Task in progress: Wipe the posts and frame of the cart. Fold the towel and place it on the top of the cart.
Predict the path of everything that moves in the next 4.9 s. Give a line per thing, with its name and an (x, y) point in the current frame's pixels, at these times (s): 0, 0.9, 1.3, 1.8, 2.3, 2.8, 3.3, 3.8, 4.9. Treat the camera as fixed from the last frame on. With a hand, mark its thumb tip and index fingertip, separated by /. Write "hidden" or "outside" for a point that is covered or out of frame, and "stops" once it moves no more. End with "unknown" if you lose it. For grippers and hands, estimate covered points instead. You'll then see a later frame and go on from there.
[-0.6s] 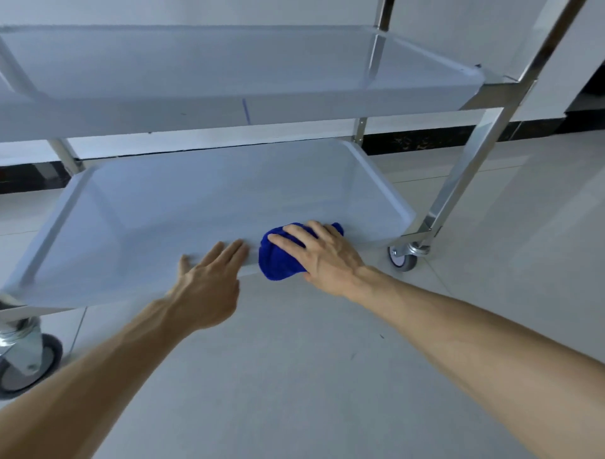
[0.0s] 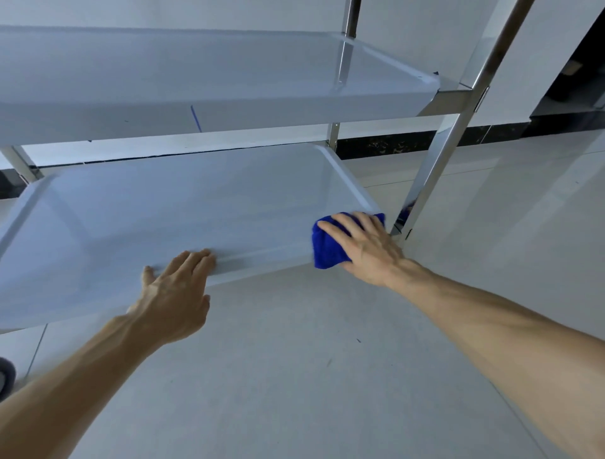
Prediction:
blue towel: (338, 238) (441, 223) (409, 161) (388, 231) (379, 259) (270, 230) (224, 210) outside outside
three-shelf steel cart: (194, 128) (194, 128) (194, 128) (194, 128) (194, 128) (194, 128) (194, 128) (194, 128) outside
left hand: (210, 293)/(211, 253) (333, 264)/(333, 231) (325, 287)/(318, 264) (323, 285)/(312, 272) (318, 292)/(321, 276) (253, 243)/(244, 254) (67, 96)/(128, 111) unknown
right hand: (343, 259)/(324, 219) (454, 209)/(457, 199) (418, 151)/(471, 125) (392, 217)/(415, 207) (376, 234)/(378, 238) (261, 199)/(265, 193) (215, 136)/(202, 133) unknown

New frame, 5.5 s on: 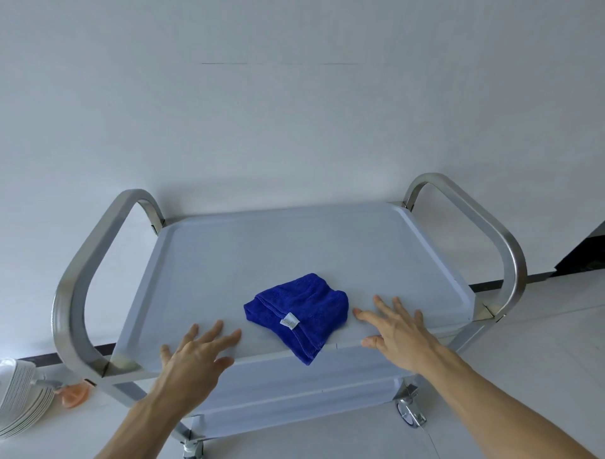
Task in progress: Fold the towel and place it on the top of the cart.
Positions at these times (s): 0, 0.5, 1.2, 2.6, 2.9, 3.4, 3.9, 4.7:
blue towel: (300, 313) (300, 313) (300, 313) (247, 167) (231, 160) (185, 166) (77, 202) (124, 218)
three-shelf steel cart: (295, 308) (298, 307) (310, 281) stops
left hand: (233, 352)/(240, 324) (236, 354)/(244, 324) (314, 363)/(325, 303) (156, 81)/(218, 116) (182, 35)/(216, 77) outside/(170, 60) outside (18, 211)/(32, 206)
right hand: (364, 337)/(355, 308) (366, 336)/(356, 307) (370, 333)/(359, 303) (245, 24)/(231, 23) (212, 4)/(198, 10) (183, 90)/(166, 136) (176, 179)/(183, 207) (153, 187)/(154, 198)

